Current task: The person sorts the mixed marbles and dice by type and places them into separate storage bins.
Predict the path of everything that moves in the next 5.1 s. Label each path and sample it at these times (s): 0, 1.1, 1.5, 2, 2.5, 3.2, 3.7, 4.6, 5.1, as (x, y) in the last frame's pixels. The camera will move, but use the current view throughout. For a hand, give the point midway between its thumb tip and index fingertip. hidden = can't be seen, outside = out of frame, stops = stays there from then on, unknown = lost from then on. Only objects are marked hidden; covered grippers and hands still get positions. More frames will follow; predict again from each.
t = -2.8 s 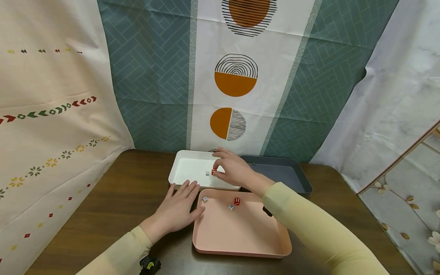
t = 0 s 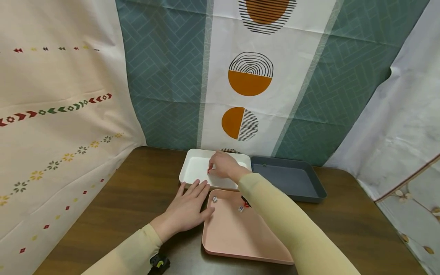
right hand: (208, 171) (208, 170) (214, 170) (220, 172) (228, 177) (242, 189) (247, 196) (249, 204) (247, 206)

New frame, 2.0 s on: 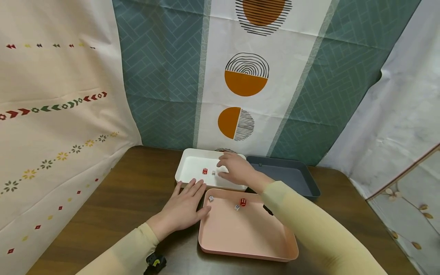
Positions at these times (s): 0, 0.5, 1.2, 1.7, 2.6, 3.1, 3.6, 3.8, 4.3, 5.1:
right hand: (216, 172) (224, 177) (238, 188) (243, 195) (245, 203) (242, 204) (243, 206) (243, 207) (243, 207) (246, 199)

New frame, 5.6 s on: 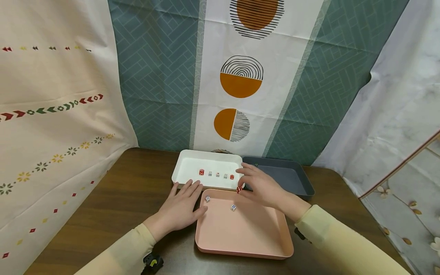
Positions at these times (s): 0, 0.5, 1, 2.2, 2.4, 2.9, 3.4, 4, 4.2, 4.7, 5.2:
red die: (239, 189) (236, 184) (229, 179) (215, 170) (212, 169) (204, 167) (199, 167) (195, 168) (194, 169) stops
right hand: (239, 192) (234, 188) (227, 182) (213, 173) (210, 171) (203, 168) (198, 169) (194, 169) stops

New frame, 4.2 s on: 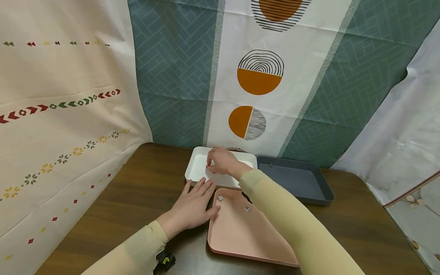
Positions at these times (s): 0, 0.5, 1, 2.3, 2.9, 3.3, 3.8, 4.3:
right hand: (206, 168) (205, 168) (205, 168) (220, 164) (241, 172) (250, 182) (262, 194) (270, 201)

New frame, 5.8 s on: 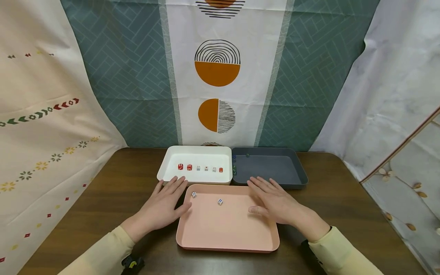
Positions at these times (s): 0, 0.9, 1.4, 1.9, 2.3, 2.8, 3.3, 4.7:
white die: (194, 195) (194, 195) (193, 196) (193, 199) (190, 192) (183, 176) (178, 170) (173, 169)
left hand: (186, 193) (194, 200) (192, 200) (190, 202) (186, 194) (178, 180) (175, 173) (170, 173)

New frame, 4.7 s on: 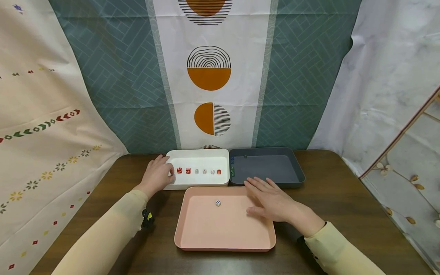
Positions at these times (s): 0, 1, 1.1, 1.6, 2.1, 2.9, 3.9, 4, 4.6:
left hand: (170, 177) (170, 171) (171, 171) (170, 168) (171, 169) (184, 177) (197, 192) (199, 193) (209, 199)

